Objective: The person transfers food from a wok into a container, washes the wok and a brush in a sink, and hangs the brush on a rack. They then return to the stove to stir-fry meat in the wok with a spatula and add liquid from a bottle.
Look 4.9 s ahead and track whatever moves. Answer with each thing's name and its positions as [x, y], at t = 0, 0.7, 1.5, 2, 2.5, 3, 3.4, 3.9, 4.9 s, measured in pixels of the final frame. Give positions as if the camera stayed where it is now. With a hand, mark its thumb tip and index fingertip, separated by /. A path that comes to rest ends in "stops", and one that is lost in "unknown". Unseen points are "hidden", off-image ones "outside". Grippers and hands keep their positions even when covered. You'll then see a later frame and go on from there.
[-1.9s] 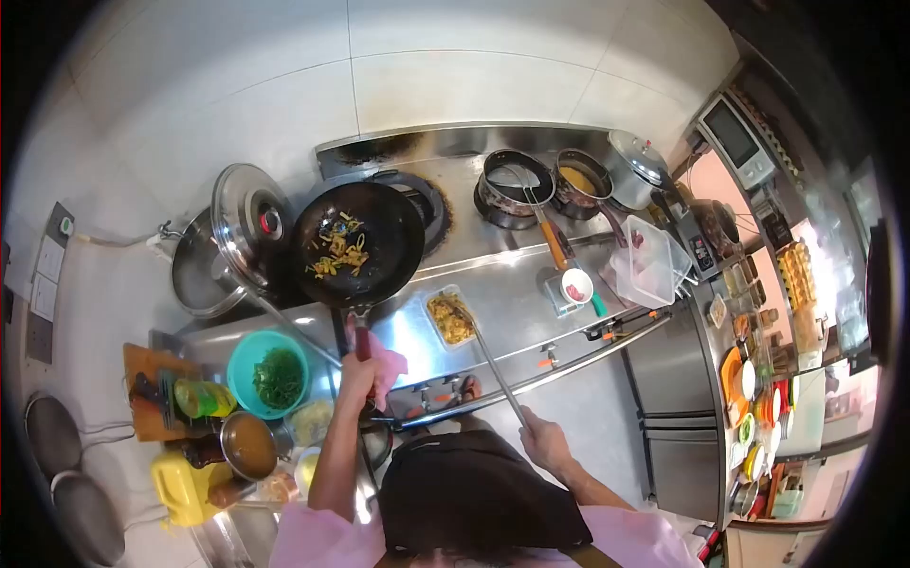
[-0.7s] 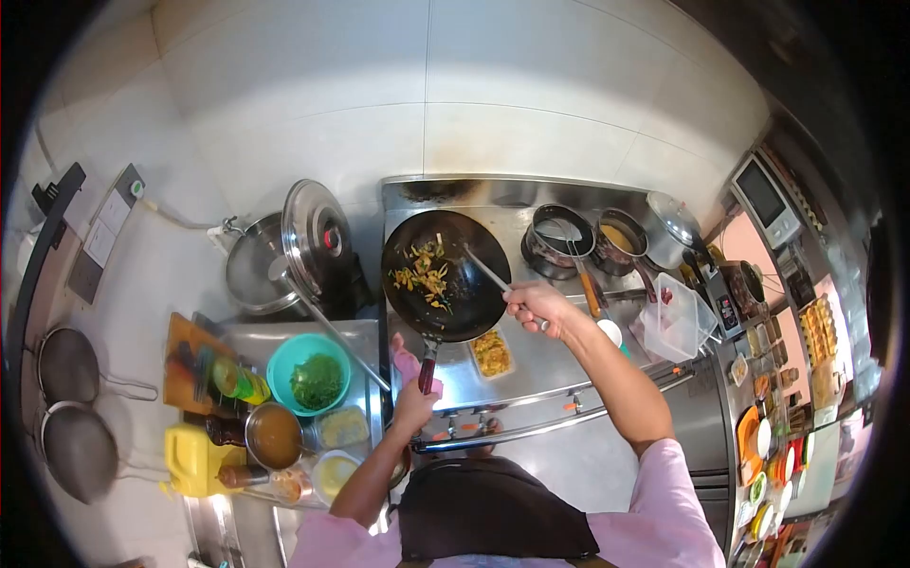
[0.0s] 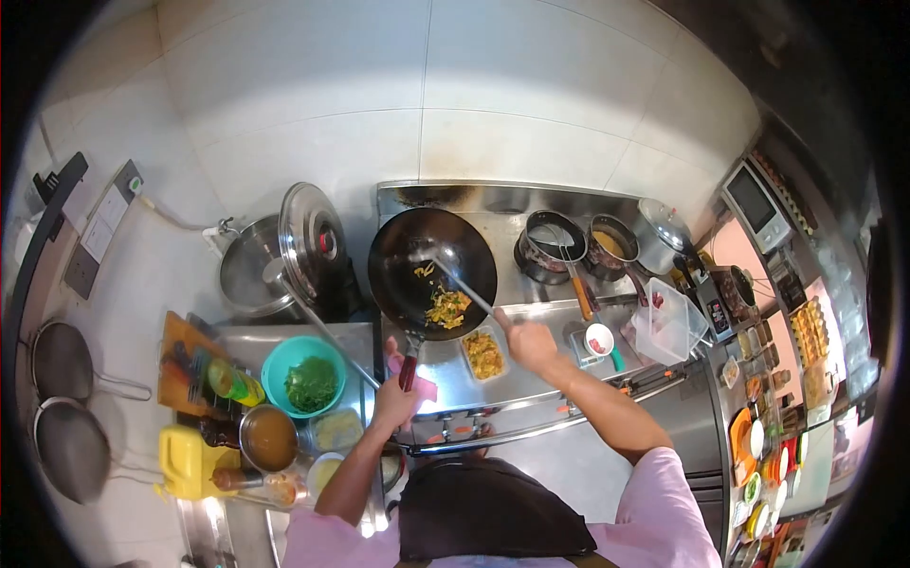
black wok with red handle: [432, 274] [430, 287] [447, 320] [454, 331] [462, 323] [463, 329] [456, 331] [442, 338] [420, 361]
long metal spatula: [469, 294] [505, 300] [511, 291] [543, 325] [551, 327] [548, 329] [554, 330] [548, 327] [565, 333]
left hand: [417, 390]/[414, 387] [414, 416]/[405, 410] [488, 451]/[470, 445] [504, 450]/[490, 449] [506, 441]/[491, 440] [508, 445]/[496, 446] [505, 444]/[494, 446] [504, 449]/[494, 452] [503, 465]/[492, 471]
right hand: [515, 338]/[503, 311] [577, 290]/[556, 283] [572, 276]/[553, 273] [598, 313]/[578, 308] [602, 326]/[583, 317] [602, 317]/[583, 314] [609, 320]/[589, 316] [600, 329]/[586, 322] [620, 328]/[604, 320]

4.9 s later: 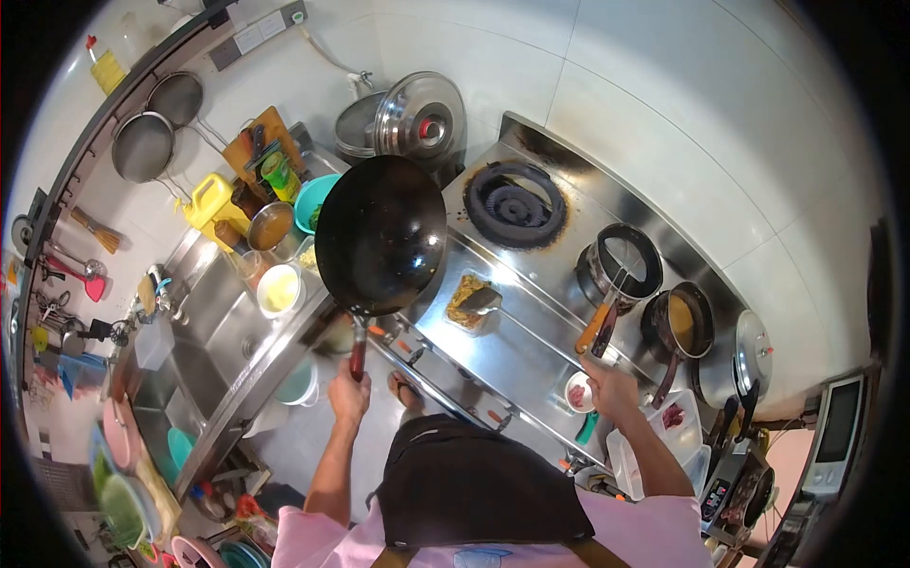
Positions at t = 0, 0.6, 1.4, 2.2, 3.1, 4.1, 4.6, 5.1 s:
black wok with red handle: [381, 236] [378, 231] [371, 238] [366, 240] [371, 238] [361, 243] [342, 256] [307, 269]
long metal spatula: [533, 334] [523, 330] [528, 321] [515, 317] [525, 315] [541, 319] [539, 323] [500, 352]
left hand: [364, 375]/[353, 369] [367, 374]/[359, 367] [360, 381]/[352, 373] [357, 383]/[349, 378] [361, 382]/[354, 378] [360, 390]/[351, 388] [352, 400]/[345, 400] [308, 412]/[302, 413]
right hand: [591, 385]/[583, 361] [590, 369]/[577, 349] [601, 354]/[586, 337] [583, 350]/[568, 329] [590, 347]/[576, 328] [601, 363]/[593, 344] [576, 384]/[571, 374] [514, 419]/[523, 402]

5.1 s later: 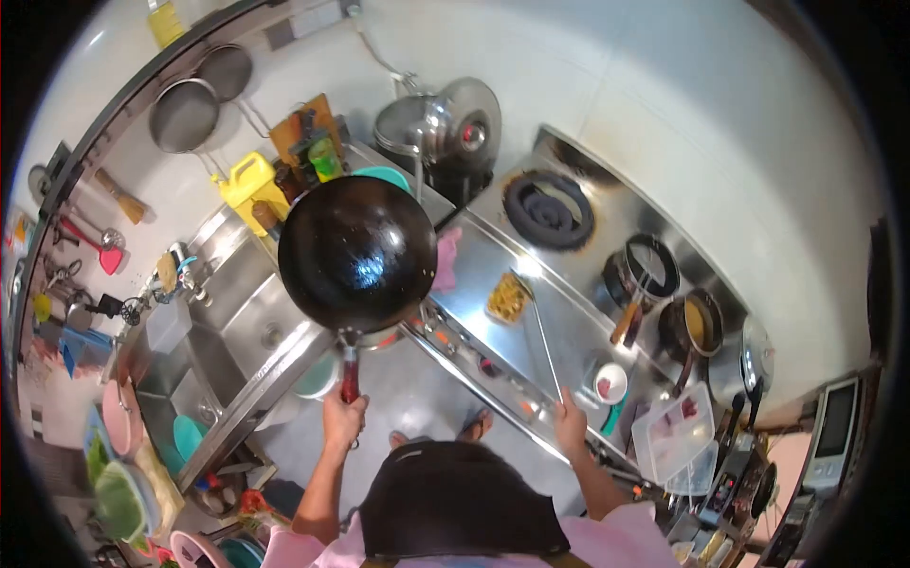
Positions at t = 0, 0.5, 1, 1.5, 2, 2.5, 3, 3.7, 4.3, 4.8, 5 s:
black wok with red handle: [357, 254] [276, 300] [239, 326] [267, 312] [266, 314] [266, 314] [266, 314] [266, 314] [266, 314] [266, 314] [295, 313]
long metal spatula: [545, 341] [464, 315] [255, 318] [243, 312] [226, 334] [222, 345] [220, 337] [230, 324] [259, 318] [235, 320] [248, 317]
teal plastic water bowl: [189, 437] [189, 437] [189, 437] [189, 437] [189, 437] [183, 416] [168, 401] [165, 334] [170, 412] [150, 381] [150, 381]
left hand: [364, 393]/[358, 394] [266, 440]/[265, 442] [235, 362]/[229, 369] [241, 369]/[240, 373] [198, 437]/[213, 428] [193, 434]/[182, 439] [172, 421]/[172, 419] [177, 357]/[154, 341] [179, 425]/[176, 429] [214, 376]/[215, 369] [263, 382]/[260, 384]
right hand: [558, 403]/[565, 388] [463, 391]/[464, 382] [302, 359]/[302, 352] [258, 326]/[264, 328] [236, 343]/[242, 346] [227, 358]/[235, 356] [229, 349]/[236, 351] [243, 335]/[246, 338] [270, 334]/[277, 336] [244, 313]/[250, 316] [255, 309]/[261, 303]

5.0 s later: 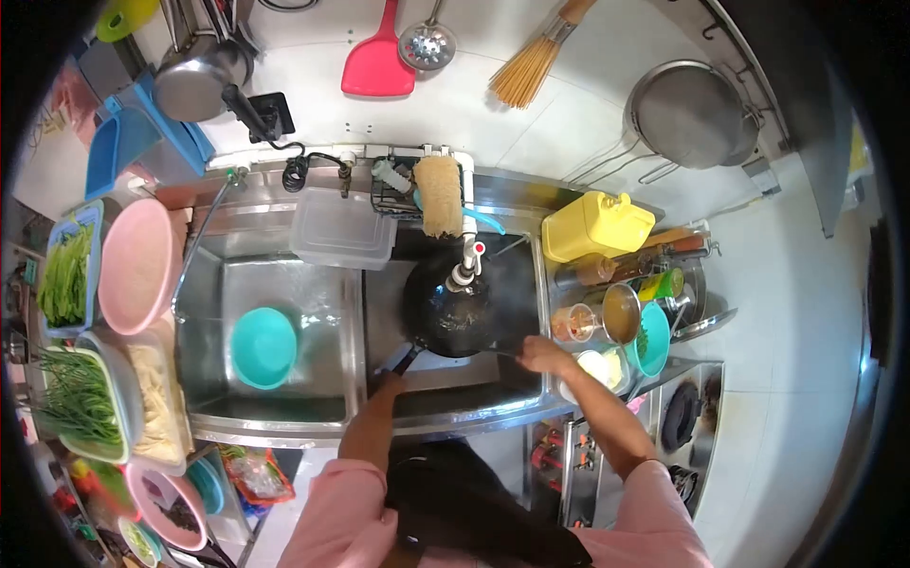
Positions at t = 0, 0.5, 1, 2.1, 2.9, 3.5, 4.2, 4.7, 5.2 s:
long metal spatula: [491, 349] [510, 342] [499, 331] [480, 350] [487, 299] [477, 308] [480, 309] [475, 323] [430, 334]
left hand: [405, 380]/[391, 372] [403, 387]/[397, 383] [406, 392]/[400, 385] [399, 391]/[391, 388] [398, 393]/[392, 387] [395, 391]/[389, 385] [394, 391]/[388, 385] [400, 393]/[390, 388] [417, 369]/[415, 386]
right hand: [517, 360]/[524, 356] [539, 327]/[549, 331] [532, 330]/[533, 330] [508, 348]/[518, 353] [508, 340]/[509, 338] [511, 337]/[511, 331] [514, 331]/[516, 337] [497, 353]/[497, 346] [415, 390]/[407, 390]

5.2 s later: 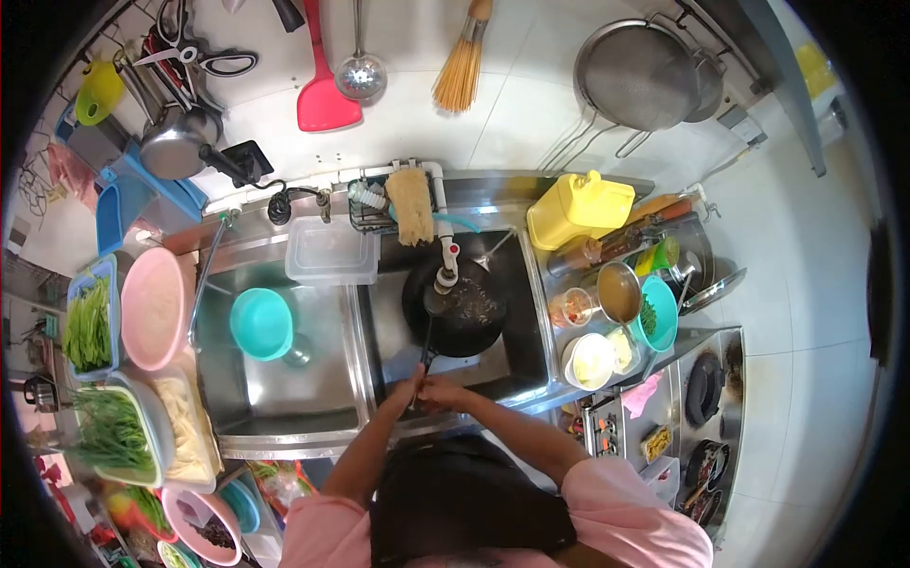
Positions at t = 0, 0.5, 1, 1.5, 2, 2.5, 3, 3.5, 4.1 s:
long metal spatula: [429, 337] [426, 339] [427, 341] [431, 362] [430, 361] [420, 362] [396, 355] stops
bamboo wok brush: [465, 58] [475, 42] [576, 188] [454, 338] [474, 314] [490, 320] [456, 343] [472, 308] [468, 351]
left hand: [422, 372]/[423, 389] [415, 381]/[409, 386] [411, 385]/[398, 384] [420, 397]/[412, 388] [420, 409]/[412, 404] [404, 407]/[403, 426] [388, 413]/[390, 430] stops
right hand: [419, 391]/[413, 392] outside [580, 140]/[593, 122] [468, 370]/[469, 363] [483, 338]/[488, 331] [497, 338]/[501, 332] [467, 349]/[466, 341] [471, 325]/[474, 319] [480, 353]/[487, 351]

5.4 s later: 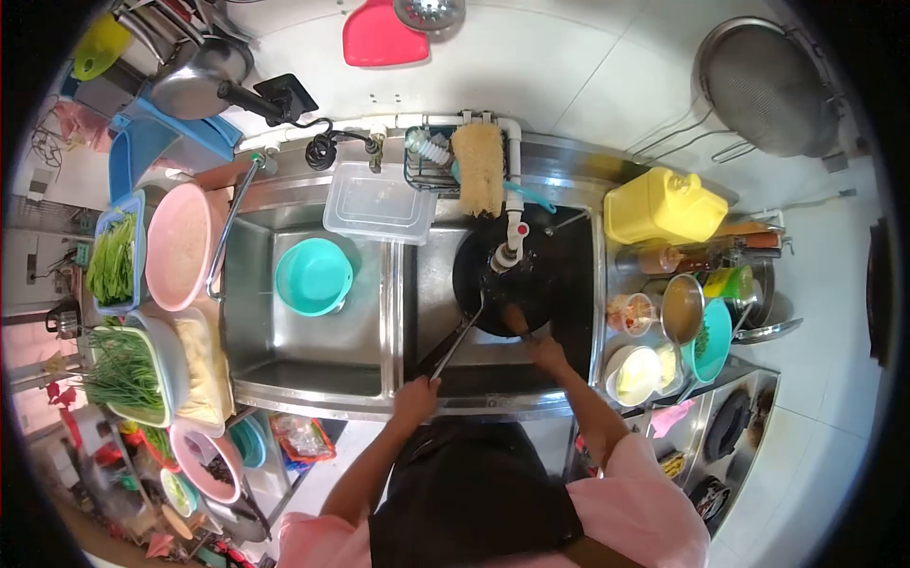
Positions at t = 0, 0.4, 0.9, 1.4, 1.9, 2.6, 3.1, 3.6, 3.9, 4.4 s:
black wok with red handle: [506, 280] [507, 277] [507, 278] [504, 278] [502, 280] [512, 301] [503, 282] stops
long metal spatula: [459, 338] [477, 318] [480, 312] [477, 315] [488, 319] [488, 318] [482, 320] [473, 320] stops
teal plastic water bowl: [313, 277] [313, 277] [313, 277] [313, 277] [313, 277] [313, 277] [313, 277] [313, 277] [293, 286] [311, 328]
bamboo wok brush: [522, 327] [558, 296] [521, 312] [543, 328] [555, 332] [571, 308] [534, 332] [521, 333] [540, 349] [515, 334]
left hand: [439, 380]/[427, 388] [447, 365]/[444, 355] [445, 356]/[433, 335] [446, 359]/[436, 339] [456, 365]/[449, 361] [476, 386]/[472, 390] [454, 369]/[445, 355] [339, 297]/[358, 304] [302, 309]/[279, 301] [320, 352]/[309, 335]
right hand: [529, 342]/[534, 341] [568, 324]/[569, 316] [538, 344]/[536, 346] [565, 356]/[562, 353] [580, 363]/[580, 357] [601, 351]/[595, 347] [559, 359]/[558, 353] [547, 363]/[549, 356] [563, 381]/[568, 372] [542, 364]/[542, 354]

